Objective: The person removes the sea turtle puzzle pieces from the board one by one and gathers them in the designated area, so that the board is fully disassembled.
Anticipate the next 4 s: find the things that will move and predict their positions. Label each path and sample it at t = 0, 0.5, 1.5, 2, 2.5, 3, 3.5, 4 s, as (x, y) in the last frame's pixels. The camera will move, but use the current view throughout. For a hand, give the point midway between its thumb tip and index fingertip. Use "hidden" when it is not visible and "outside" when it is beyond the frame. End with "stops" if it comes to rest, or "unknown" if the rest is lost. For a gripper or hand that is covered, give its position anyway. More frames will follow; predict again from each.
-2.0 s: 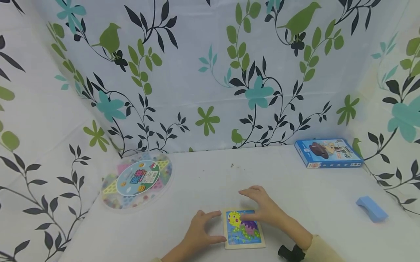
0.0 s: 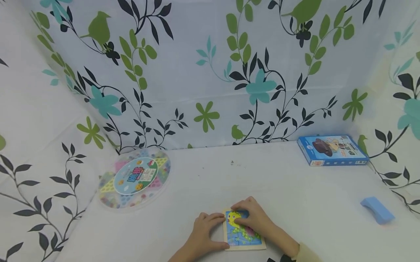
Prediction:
blue corner puzzle piece with yellow turtle face: (231, 217) (231, 217) (231, 216) (231, 215) (233, 213) (244, 202) (260, 195) (265, 195)
right hand: (228, 214) (228, 215) (226, 215) (227, 214) (230, 211) (242, 201) (258, 192) (264, 192)

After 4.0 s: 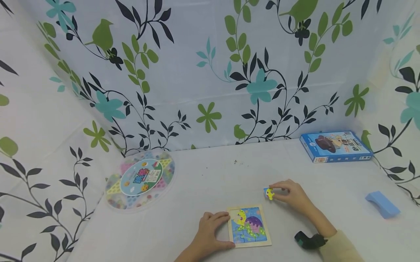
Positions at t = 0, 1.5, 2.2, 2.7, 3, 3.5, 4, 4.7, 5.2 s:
right hand: (267, 190) (270, 192) (268, 189) (254, 194) (247, 203) (241, 213) stops

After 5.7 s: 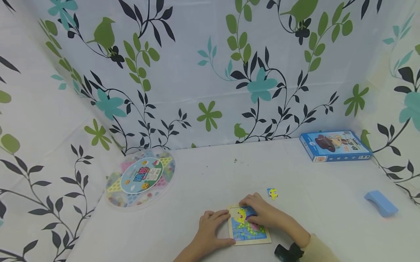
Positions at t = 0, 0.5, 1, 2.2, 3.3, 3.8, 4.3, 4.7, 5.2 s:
left hand: (230, 226) (230, 226) (230, 226) (230, 226) (234, 228) (242, 232) stops

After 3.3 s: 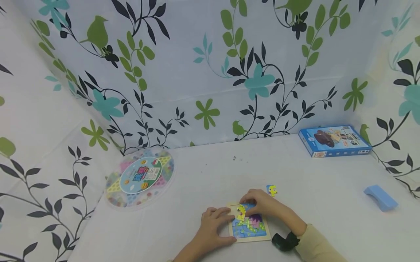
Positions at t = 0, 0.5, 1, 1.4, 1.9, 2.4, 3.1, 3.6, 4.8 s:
left hand: (233, 226) (241, 230) (242, 229) (241, 229) (241, 229) (243, 226) (244, 227) stops

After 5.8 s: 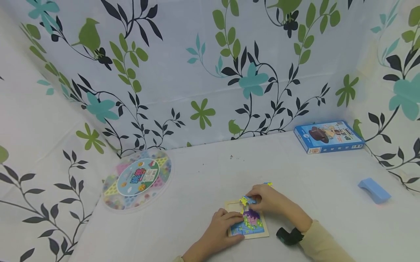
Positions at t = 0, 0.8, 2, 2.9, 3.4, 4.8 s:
yellow and blue edge puzzle piece: (248, 201) (276, 186) (282, 184) stops
right hand: (244, 201) (275, 186) (279, 183) (279, 182) (264, 186) (247, 207)

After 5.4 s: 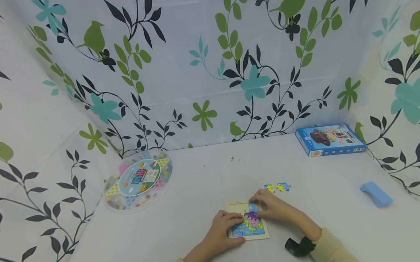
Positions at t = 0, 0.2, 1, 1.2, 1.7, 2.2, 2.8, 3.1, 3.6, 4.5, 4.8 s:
blue corner puzzle piece with purple patch: (253, 207) (253, 207) (252, 206) (253, 206) (258, 201) (270, 191) (285, 182) (291, 180) (298, 181) (298, 186) (298, 185)
right hand: (248, 208) (248, 209) (247, 208) (248, 207) (253, 201) (267, 190) (281, 181) (288, 179) (294, 180) (295, 186) (295, 185)

